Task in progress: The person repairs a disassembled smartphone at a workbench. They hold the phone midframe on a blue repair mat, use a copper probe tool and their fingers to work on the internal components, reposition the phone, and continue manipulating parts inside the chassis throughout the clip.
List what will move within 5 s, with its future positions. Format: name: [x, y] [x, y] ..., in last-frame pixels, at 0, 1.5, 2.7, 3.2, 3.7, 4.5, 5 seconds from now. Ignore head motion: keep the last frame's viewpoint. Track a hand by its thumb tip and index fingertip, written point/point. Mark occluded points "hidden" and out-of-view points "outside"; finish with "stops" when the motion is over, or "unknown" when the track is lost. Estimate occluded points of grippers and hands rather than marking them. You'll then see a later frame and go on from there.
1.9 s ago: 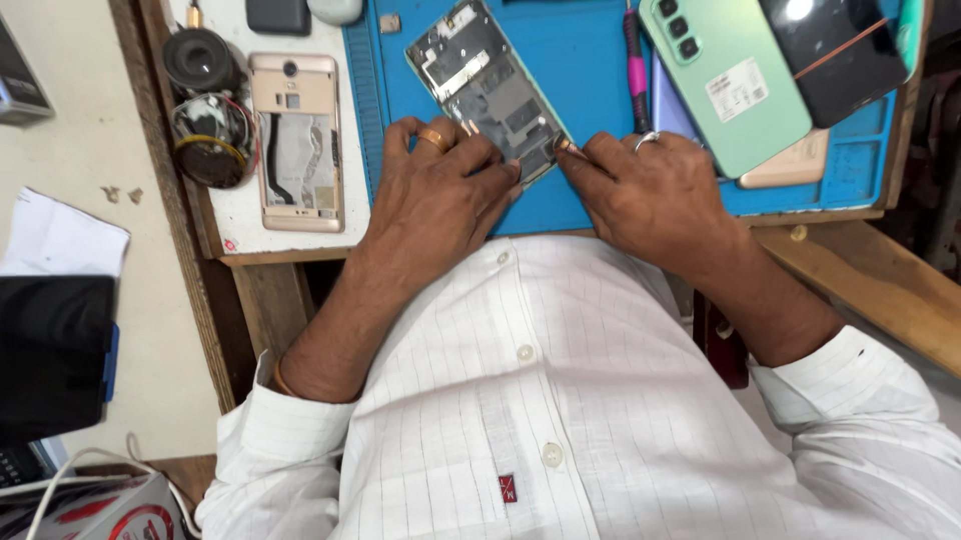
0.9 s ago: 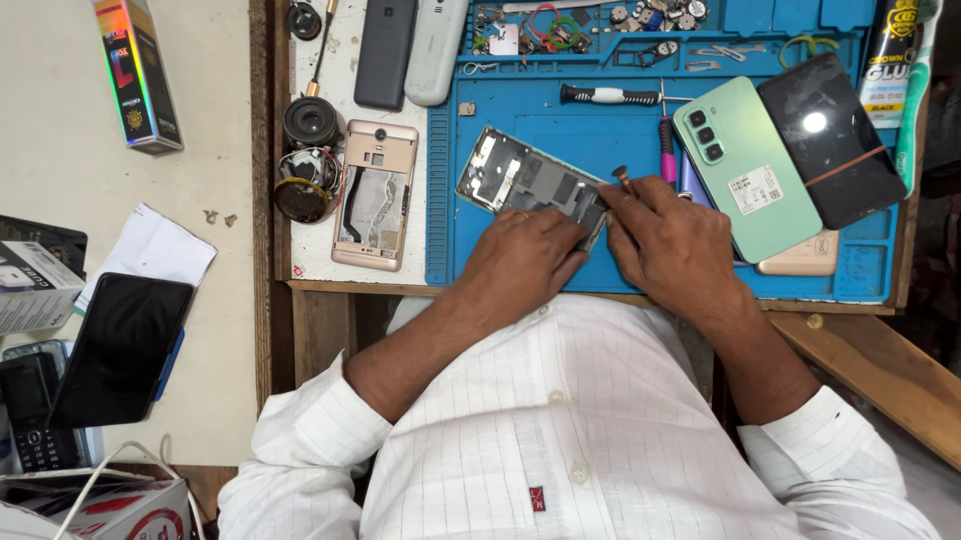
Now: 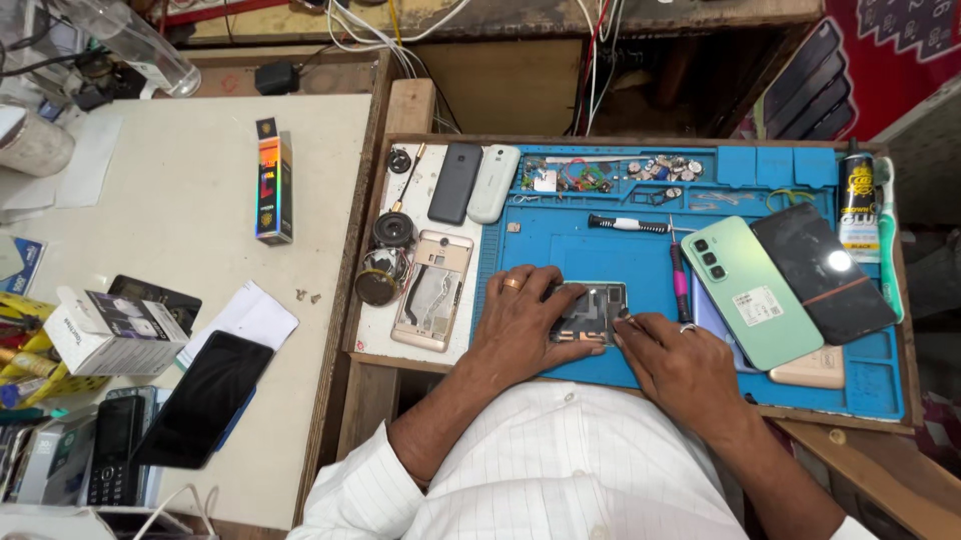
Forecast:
copper precision screwdriver: [623, 318] [623, 298] [645, 248] [629, 222] [622, 223] [633, 247] [613, 257]
left hand: [601, 353]/[579, 285] [604, 369]/[582, 292] [606, 359]/[594, 309] [563, 292]/[555, 276] [545, 275]/[545, 262] [577, 305]/[560, 279] [573, 302]/[560, 297]
right hand: [620, 342]/[618, 323] [635, 325]/[624, 299] [644, 244]/[647, 216] [635, 223]/[650, 201] [624, 231]/[631, 209] [643, 246]/[680, 193] [624, 257]/[643, 219]

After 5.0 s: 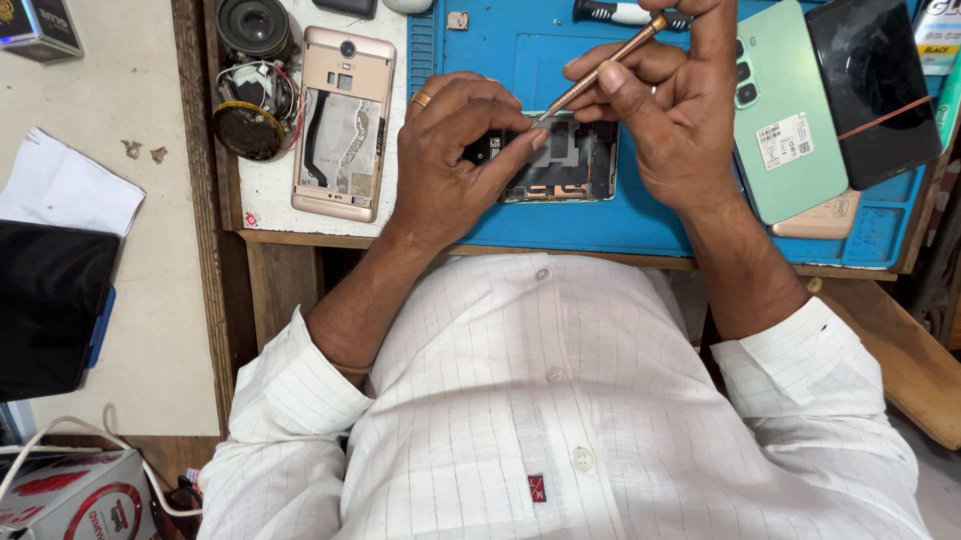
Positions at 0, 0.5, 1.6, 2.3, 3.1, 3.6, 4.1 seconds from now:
copper precision screwdriver: [601, 71] [604, 87] [609, 92] [624, 89] [611, 98] [574, 126] [598, 96]
left hand: [540, 139]/[523, 132] [538, 143]/[522, 138] [533, 142]/[518, 134] [547, 155]/[535, 155] [545, 150]/[527, 155] [529, 146]/[519, 145] [533, 143]/[519, 145]
right hand: [615, 71]/[651, 6] [608, 88]/[655, 32] [611, 96]/[667, 42] [631, 87]/[691, 25] [612, 102]/[664, 50] [566, 134]/[601, 97] [591, 106]/[649, 29]

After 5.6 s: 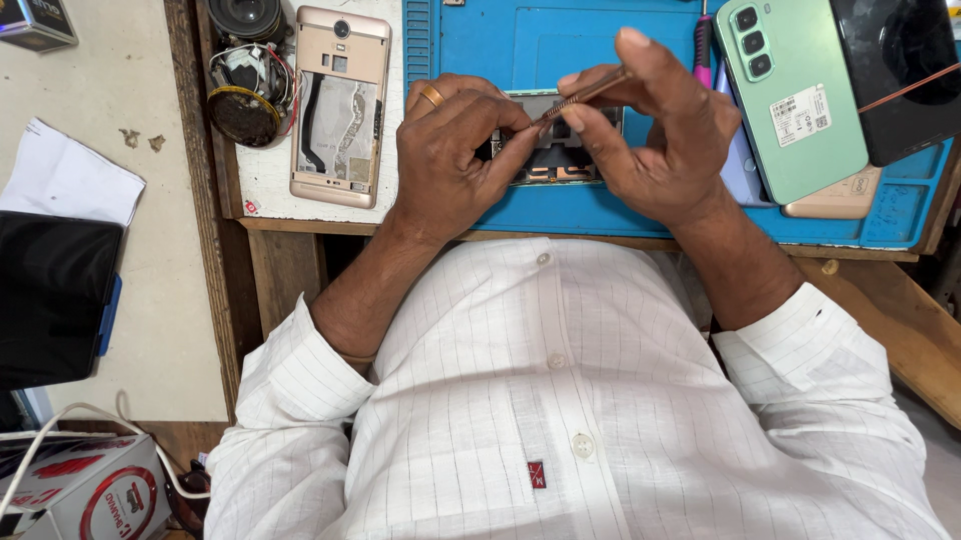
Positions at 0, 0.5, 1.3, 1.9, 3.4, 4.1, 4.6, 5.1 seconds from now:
copper precision screwdriver: [586, 94] [603, 78] [619, 74] [623, 83] [656, 72] [675, 47] [671, 45] [662, 47]
left hand: [539, 129]/[522, 133] [550, 131]/[525, 128] [568, 161]/[556, 132] [559, 153]/[545, 149] [555, 145]/[538, 119] [565, 175]/[568, 118] [559, 167]/[591, 139] [558, 167]/[589, 137]
right hand: [568, 109]/[627, 37] [582, 90]/[660, 8] [625, 81]/outside [620, 93]/[689, 3] [638, 84]/[724, 14] [657, 57]/outside [652, 58]/[712, 2] [640, 67]/[697, 5]

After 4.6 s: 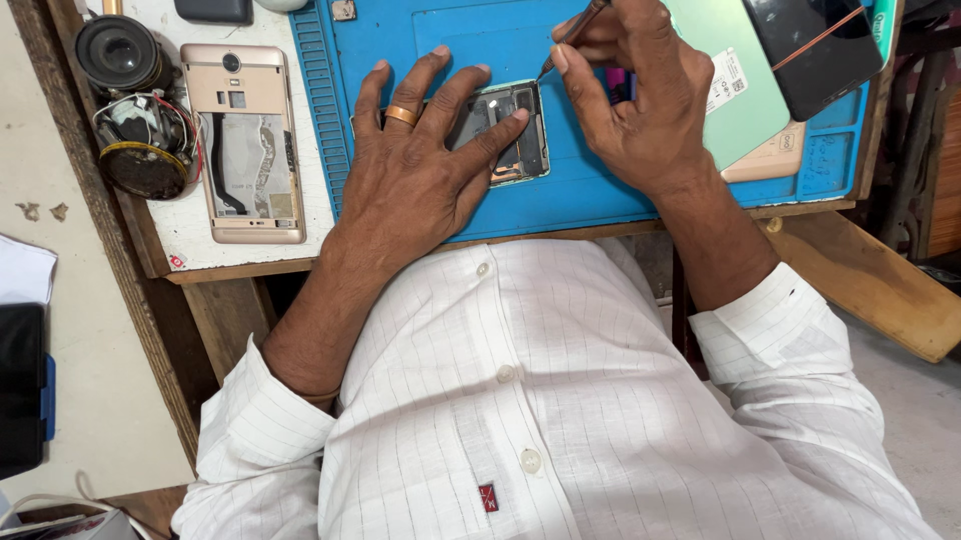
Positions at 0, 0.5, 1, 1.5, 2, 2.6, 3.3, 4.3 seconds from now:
copper precision screwdriver: [577, 30] [571, 32] [567, 31] [561, 25] [561, 26] [545, 44] [554, 28] [564, 25]
right hand: [563, 44]/outside [556, 53]/outside [564, 55]/outside [540, 47]/outside [550, 55]/outside [531, 72]/[551, 11] [551, 56]/outside [533, 55]/outside

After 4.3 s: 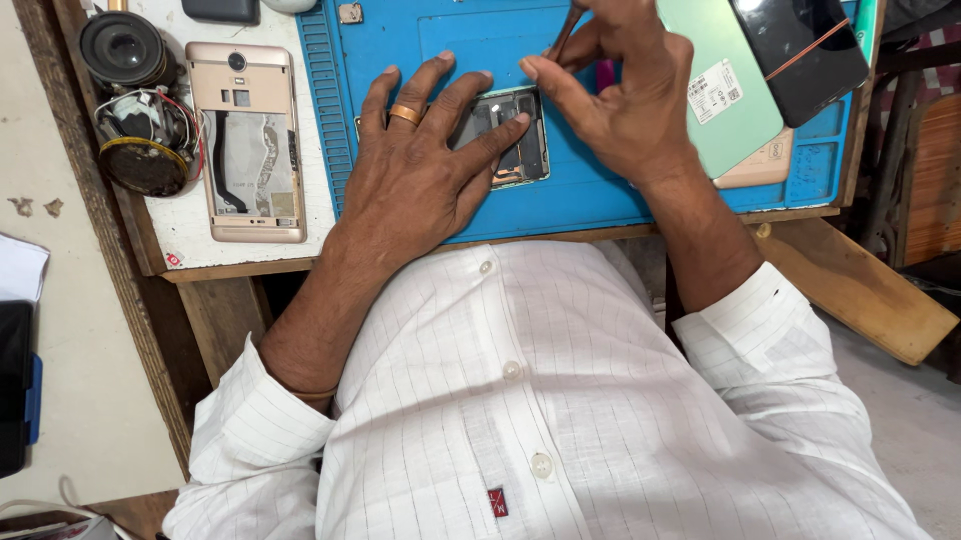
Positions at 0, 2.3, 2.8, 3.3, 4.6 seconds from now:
copper precision screwdriver: [563, 35] [550, 48] [597, 18] outside outside
right hand: [532, 63]/outside [529, 67]/[561, 11] [564, 44]/outside outside outside

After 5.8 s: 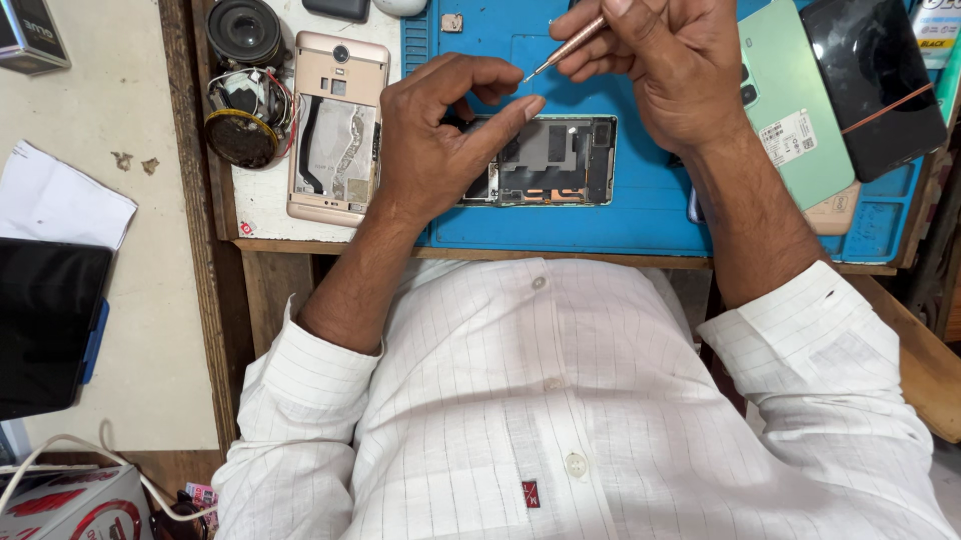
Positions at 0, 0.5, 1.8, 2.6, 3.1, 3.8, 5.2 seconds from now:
copper precision screwdriver: [583, 36] [605, 50] [589, 23] [607, 34] [602, 41] [607, 44] [699, 92]
left hand: [535, 105]/[518, 83] [501, 75]/[524, 74] [492, 82]/[512, 85] [478, 71]/[503, 92] [510, 89]/[533, 108] [509, 90]/[528, 112] [563, 195]/[553, 123]
right hand: [625, 2]/[589, 32] [629, 0]/[608, 24] [597, 25]/[576, 24] [619, 16]/[594, 15] [642, 28]/outside [634, 29]/outside [685, 93]/[770, 22]

